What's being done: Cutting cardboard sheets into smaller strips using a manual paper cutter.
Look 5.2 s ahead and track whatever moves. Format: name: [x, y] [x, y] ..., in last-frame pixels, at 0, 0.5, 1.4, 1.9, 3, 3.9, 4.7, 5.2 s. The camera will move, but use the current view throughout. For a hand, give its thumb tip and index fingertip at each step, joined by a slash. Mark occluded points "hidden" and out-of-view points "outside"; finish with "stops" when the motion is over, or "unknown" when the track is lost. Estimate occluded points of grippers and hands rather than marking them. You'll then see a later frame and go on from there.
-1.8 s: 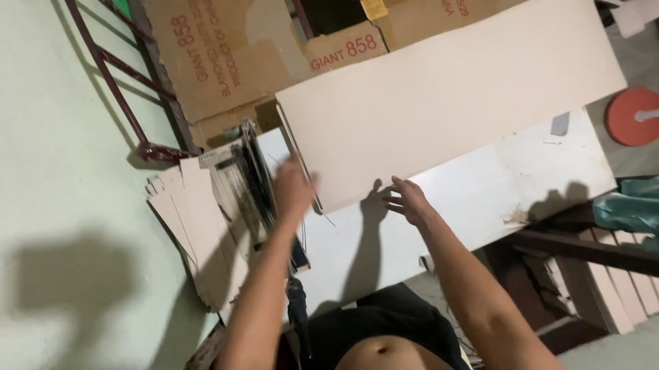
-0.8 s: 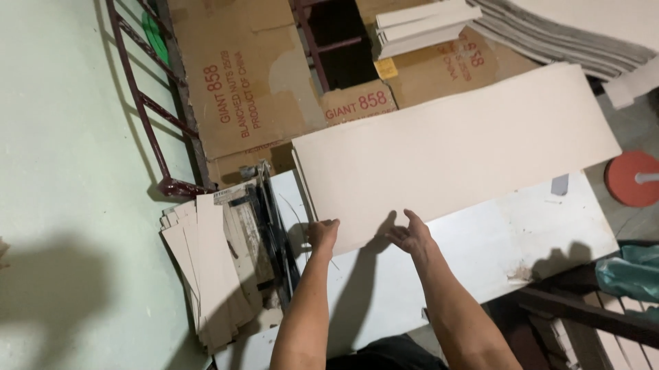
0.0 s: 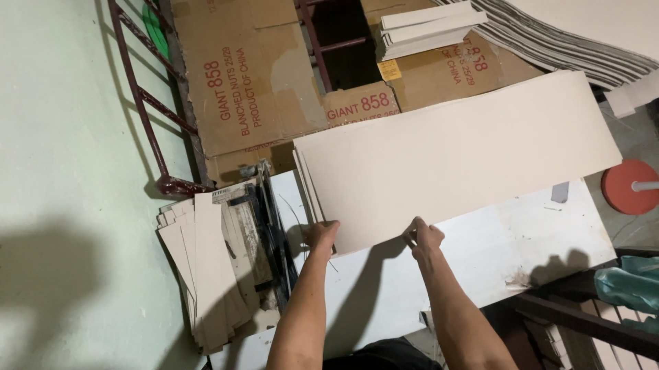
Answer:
large beige cardboard sheet: [453, 162] [464, 165] [454, 210] [450, 233] [417, 208] [422, 207] [416, 212] [416, 209]
paper cutter blade arm with black handle: [284, 277] [284, 277] [284, 277] [284, 277] [284, 277] [284, 277] [284, 277] [305, 319]
left hand: [339, 225]/[325, 231] [346, 218]/[340, 211] outside/[234, 361] [252, 331]/[255, 324] [283, 283]/[269, 239] [273, 304]/[272, 307] [284, 283]/[268, 243] [284, 280]/[271, 239]
right hand: [413, 217]/[425, 225] [392, 228]/[395, 237] [387, 281]/[391, 294] [358, 304]/[352, 320] [320, 292]/[322, 303] [343, 273]/[366, 274] [327, 284]/[331, 302] [306, 350]/[312, 313]

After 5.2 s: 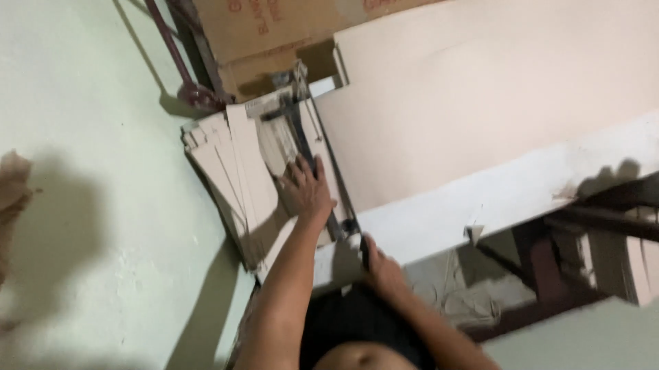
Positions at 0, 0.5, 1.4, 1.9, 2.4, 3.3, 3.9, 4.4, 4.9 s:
large beige cardboard sheet: [494, 125] [492, 132] [482, 128] [486, 134] [483, 133] [484, 134] [489, 133] [487, 135] [476, 144]
paper cutter blade arm with black handle: [364, 247] [374, 268] [374, 268] [363, 255] [373, 270] stops
narrow cardboard strip: [324, 164] [272, 174] hidden hidden hidden hidden hidden hidden hidden
left hand: [337, 209]/[320, 166] [313, 241]/[317, 237] [342, 215]/[321, 171] [338, 215]/[320, 169] [351, 226]/[344, 232] [340, 216]/[320, 176] [344, 218]/[331, 172] [296, 241]/[297, 243] [349, 216]/[325, 176]
right hand: [368, 276]/[371, 241] [411, 201]/[425, 205] [389, 207]/[388, 216] [364, 271]/[367, 243] [407, 213]/[413, 212] [390, 212]/[390, 224] [368, 288]/[377, 247] [427, 195]/[425, 203] [405, 213]/[402, 221]

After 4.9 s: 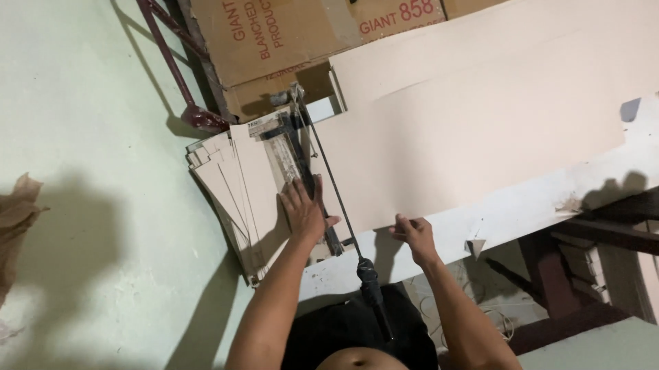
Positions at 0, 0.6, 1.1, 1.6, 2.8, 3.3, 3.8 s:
large beige cardboard sheet: [463, 146] [462, 127] [458, 146] [429, 148] [456, 145] [455, 151] [464, 143]
narrow cardboard strip: hidden [321, 176] [326, 181] [285, 203] hidden hidden hidden
narrow cardboard strip: hidden hidden hidden hidden hidden [320, 182] [275, 183]
left hand: [339, 218]/[316, 179] [335, 224]/[315, 177] [318, 221]/[318, 221] [315, 257]/[315, 259] [330, 220]/[311, 182] [330, 221]/[312, 174] [306, 245]/[306, 248]
right hand: [396, 215]/[395, 223] [363, 283]/[368, 251] [376, 236]/[367, 237] [330, 218]/[330, 210] [387, 216]/[385, 233] [360, 291]/[361, 255] [412, 199]/[419, 208]

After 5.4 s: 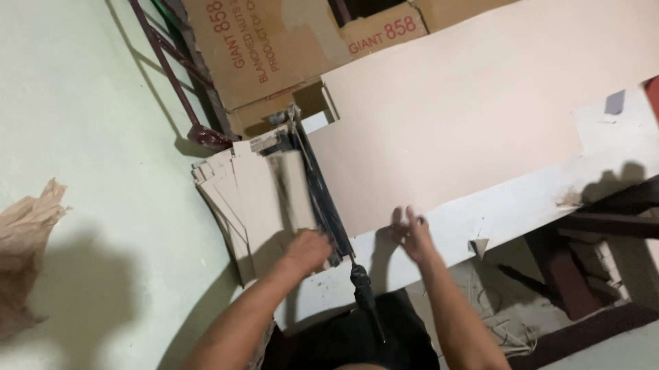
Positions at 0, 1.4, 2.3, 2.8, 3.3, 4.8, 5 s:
large beige cardboard sheet: [445, 152] [445, 152] [420, 145] [421, 145] [426, 155] stops
paper cutter blade arm with black handle: [358, 276] [358, 276] [358, 276] [359, 263] [359, 280] stops
narrow cardboard strip: hidden hidden hidden [319, 183] [290, 194] hidden hidden
narrow cardboard strip: hidden hidden hidden hidden hidden [313, 189] [267, 198]
left hand: [317, 248]/[313, 255] [315, 201]/[319, 203] [329, 226]/[309, 191] [332, 227]/[310, 182] [313, 251]/[310, 253] [342, 233]/[342, 232] [297, 257]/[300, 256]
right hand: [406, 208]/[419, 218] [368, 272]/[373, 251] [391, 212]/[392, 226] [356, 286]/[361, 254] [411, 200]/[419, 210] [379, 250]/[391, 238] [408, 202]/[411, 211]

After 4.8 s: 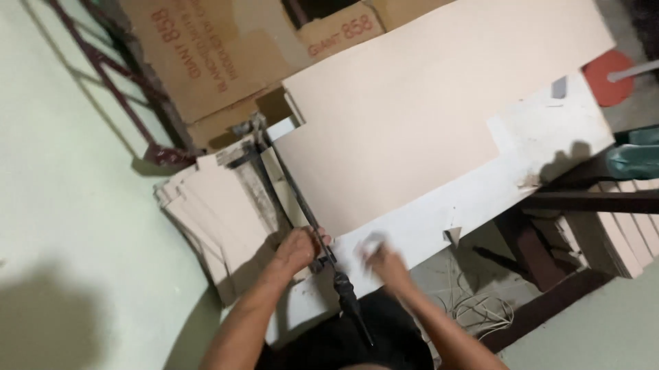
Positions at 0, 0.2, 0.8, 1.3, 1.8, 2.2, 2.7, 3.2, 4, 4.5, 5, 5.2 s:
large beige cardboard sheet: [389, 159] [392, 154] [376, 159] [378, 156] [384, 155] [372, 154] [366, 154] [376, 155] [354, 156] [337, 150] [367, 156] [367, 156]
paper cutter blade arm with black handle: [343, 285] [343, 285] [343, 285] [340, 267] [342, 278] [342, 278] [336, 279] [342, 280] [342, 280] [339, 262] [343, 277] [343, 277]
narrow cardboard strip: [286, 193] [239, 207] hidden hidden hidden hidden hidden hidden hidden hidden hidden hidden
narrow cardboard strip: hidden hidden hidden [293, 193] [275, 201] hidden hidden hidden hidden hidden hidden hidden
narrow cardboard strip: hidden hidden hidden hidden hidden hidden hidden hidden hidden [291, 190] [262, 201] [236, 203]
left hand: [321, 235]/[321, 234] [277, 264]/[280, 263] [307, 227]/[283, 191] [306, 230]/[281, 187] [303, 251]/[301, 257] [304, 226]/[289, 199] [308, 231]/[279, 191] [309, 229]/[310, 227] [307, 230]/[284, 190] [306, 229]/[281, 186] [297, 258]/[297, 262] [263, 266]/[266, 246]
right hand: [358, 250]/[369, 235] [383, 197]/[386, 206] [362, 216]/[362, 231] [348, 289]/[343, 259] [376, 203]/[389, 210] [359, 216]/[358, 226] [330, 296]/[339, 259] [346, 262]/[348, 250] [356, 218]/[357, 232] [338, 282]/[341, 253] [396, 200]/[395, 206] [437, 165]/[434, 164]

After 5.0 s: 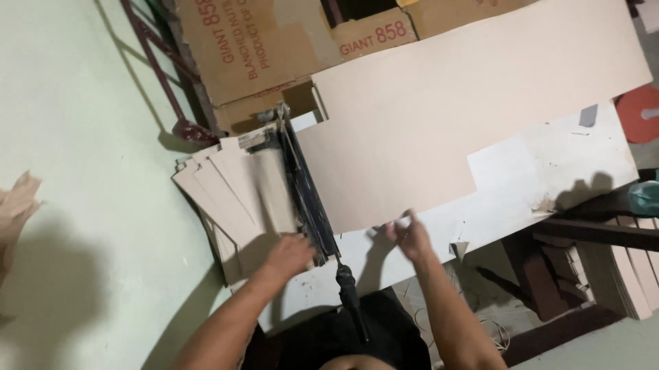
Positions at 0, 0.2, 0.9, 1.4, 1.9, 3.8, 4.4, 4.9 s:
large beige cardboard sheet: [386, 164] [386, 164] [426, 150] [432, 163] [406, 162] [382, 168] [373, 164] [363, 163]
narrow cardboard strip: [276, 195] [251, 194] [259, 206] [259, 206] [259, 206] hidden hidden hidden
left hand: [303, 255]/[301, 259] [268, 258]/[274, 239] [297, 287]/[287, 268] [303, 285]/[294, 266] [297, 291]/[289, 273] [311, 213]/[309, 217] [314, 226]/[302, 194] [317, 226]/[297, 180]
right hand: [407, 211]/[404, 217] [452, 181]/[449, 179] [467, 173]/[471, 173] [510, 96]/[510, 81] [401, 213]/[398, 222] [357, 269]/[365, 252] [360, 222]/[358, 234] [337, 304]/[345, 263]

